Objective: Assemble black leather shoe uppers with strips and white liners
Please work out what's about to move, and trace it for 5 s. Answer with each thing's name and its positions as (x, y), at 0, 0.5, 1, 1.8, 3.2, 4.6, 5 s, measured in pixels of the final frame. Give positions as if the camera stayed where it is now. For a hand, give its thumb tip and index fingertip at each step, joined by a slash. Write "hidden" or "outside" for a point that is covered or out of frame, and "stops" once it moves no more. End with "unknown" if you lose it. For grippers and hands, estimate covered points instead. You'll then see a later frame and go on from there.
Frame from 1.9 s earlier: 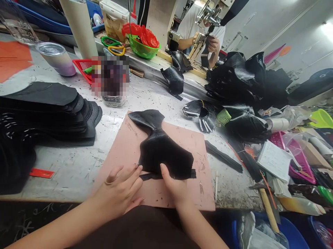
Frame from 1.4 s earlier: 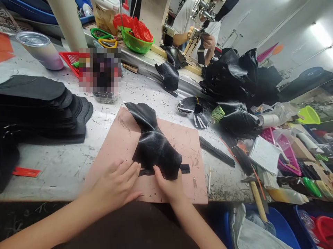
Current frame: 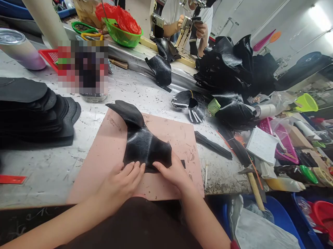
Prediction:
black leather shoe upper: (143, 140) (143, 140) (144, 141) (128, 148) stops
black zipper strip: (150, 170) (151, 170) (153, 171) (110, 181) (116, 181) (117, 179) (117, 177)
left hand: (146, 186)/(145, 168) (147, 190)/(148, 167) (147, 186)/(146, 169) (131, 175)/(130, 174) (144, 182)/(140, 173) (145, 186)/(137, 168) (144, 183)/(137, 165)

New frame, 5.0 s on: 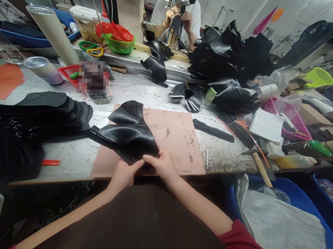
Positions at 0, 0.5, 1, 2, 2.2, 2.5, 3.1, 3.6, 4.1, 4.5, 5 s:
black leather shoe upper: (130, 132) (129, 132) (128, 132) (140, 133) (142, 134) (140, 133) (140, 133) (140, 133) (141, 133) (137, 132) (132, 162)
black zipper strip: (124, 154) (122, 153) (119, 154) (148, 159) (148, 159) (146, 158) (146, 159) (146, 159) (147, 157) (128, 162) (233, 132)
white marking pen: (207, 158) (207, 158) (207, 158) (218, 141) (188, 153) (170, 157) (168, 158) (169, 158) (210, 152) (209, 157) (209, 157)
left hand: (145, 158)/(140, 148) (147, 158)/(144, 152) (143, 153)/(140, 149) (154, 172)/(153, 173) (153, 168)/(152, 172) (153, 169)/(151, 172) (154, 170)/(152, 172) (153, 169)/(152, 173) (123, 147)/(122, 145) (133, 154)/(130, 155) (110, 182)/(104, 187)
right hand: (144, 156)/(147, 154) (143, 155)/(144, 154) (150, 157)/(149, 156) (206, 148)/(208, 147) (191, 146)/(185, 152) (167, 155)/(164, 159) (164, 156)/(162, 161) (165, 157)/(163, 163) (209, 149)/(210, 150) (132, 163)/(130, 162) (220, 134)/(226, 134)

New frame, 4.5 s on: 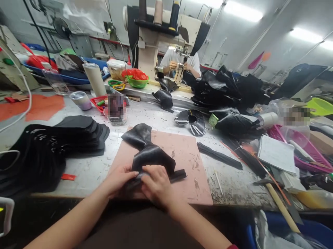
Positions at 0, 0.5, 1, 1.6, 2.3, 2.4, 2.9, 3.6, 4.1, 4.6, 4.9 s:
black leather shoe upper: (148, 152) (141, 180) (136, 185) (137, 204) (152, 199) (152, 200) (153, 200) (153, 196) stops
black zipper strip: (138, 181) (234, 159) (87, 158) (110, 145) (139, 163) (139, 163) (139, 166) (140, 164) (146, 169) (151, 162) (154, 175)
left hand: (143, 173)/(140, 174) (120, 199)/(114, 204) unknown
right hand: (142, 181)/(141, 181) (222, 160)/(228, 160) (124, 155)/(116, 150) (105, 204)/(108, 206) (144, 182)/(145, 185) (145, 181)/(146, 185) (147, 182)/(149, 186) (150, 182)/(153, 184) (151, 182)/(156, 184) (152, 181)/(156, 184) (161, 181)/(163, 184)

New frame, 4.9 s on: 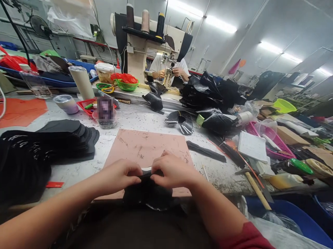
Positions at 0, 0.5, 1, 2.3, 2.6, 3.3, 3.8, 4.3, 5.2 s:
black leather shoe upper: (148, 194) (148, 193) (151, 190) (152, 184) (151, 184) (151, 184) (151, 183) (149, 183) (149, 180)
black zipper strip: (147, 173) (148, 171) (153, 165) (153, 160) (154, 155) (153, 154) (154, 153) (156, 149) (152, 155)
left hand: (139, 180)/(140, 184) (144, 178)/(144, 183) (148, 173)/(144, 176) (149, 168)/(149, 166) (150, 164)/(144, 167) (149, 165)/(150, 165) (152, 164)/(149, 166) (153, 161)/(149, 165) (148, 160)/(148, 164)
right hand: (154, 178)/(155, 180) (153, 175)/(154, 179) (157, 170)/(160, 175) (157, 161)/(160, 165) (155, 163)/(158, 163) (157, 161)/(161, 164) (157, 160)/(162, 164) (155, 159)/(156, 161) (157, 158)/(163, 160)

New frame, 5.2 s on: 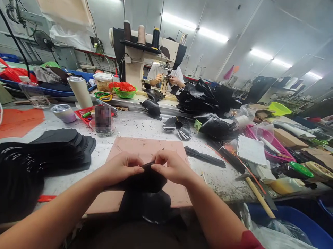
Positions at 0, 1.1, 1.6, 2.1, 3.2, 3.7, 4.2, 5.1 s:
black leather shoe upper: (146, 192) (144, 194) (144, 192) (144, 192) (144, 193) (140, 170) (153, 92) (156, 92)
black zipper strip: (149, 165) (151, 166) (153, 158) (149, 163) (154, 160) (149, 142) hidden hidden
left hand: (144, 170)/(144, 174) (151, 169)/(150, 172) (148, 163)/(149, 166) (150, 166)/(155, 167) (146, 165)/(152, 165) (117, 167)/(115, 144) (91, 179)/(93, 164) (196, 164)/(197, 158)
right hand: (154, 167)/(159, 169) (156, 169)/(158, 172) (155, 165)/(153, 165) (154, 166)/(156, 170) (154, 164)/(157, 153) (149, 151)/(145, 147) (153, 101)/(156, 92) (202, 149)/(198, 149)

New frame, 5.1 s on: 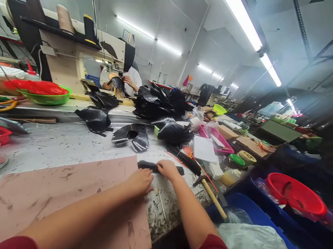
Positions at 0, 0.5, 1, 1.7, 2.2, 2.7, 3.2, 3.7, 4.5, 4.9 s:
black zipper strip with split end: (161, 167) (195, 152) (168, 195) (114, 229) (96, 243) outside outside (96, 243) (87, 227) (121, 224)
left hand: (151, 189)/(152, 180) (158, 178)/(155, 174) (157, 184)/(156, 185) (115, 230)/(108, 234) (99, 244)/outside outside outside (94, 242)/outside (94, 244)/(97, 241) (93, 231)/(92, 241)
right hand: (158, 166)/(155, 167) (194, 152)/(188, 151) (170, 195)/(168, 185) (115, 237)/(110, 217) outside/(93, 229) outside/(84, 240) outside (98, 246)/(92, 227) (102, 241)/(96, 225) (152, 214)/(148, 204)

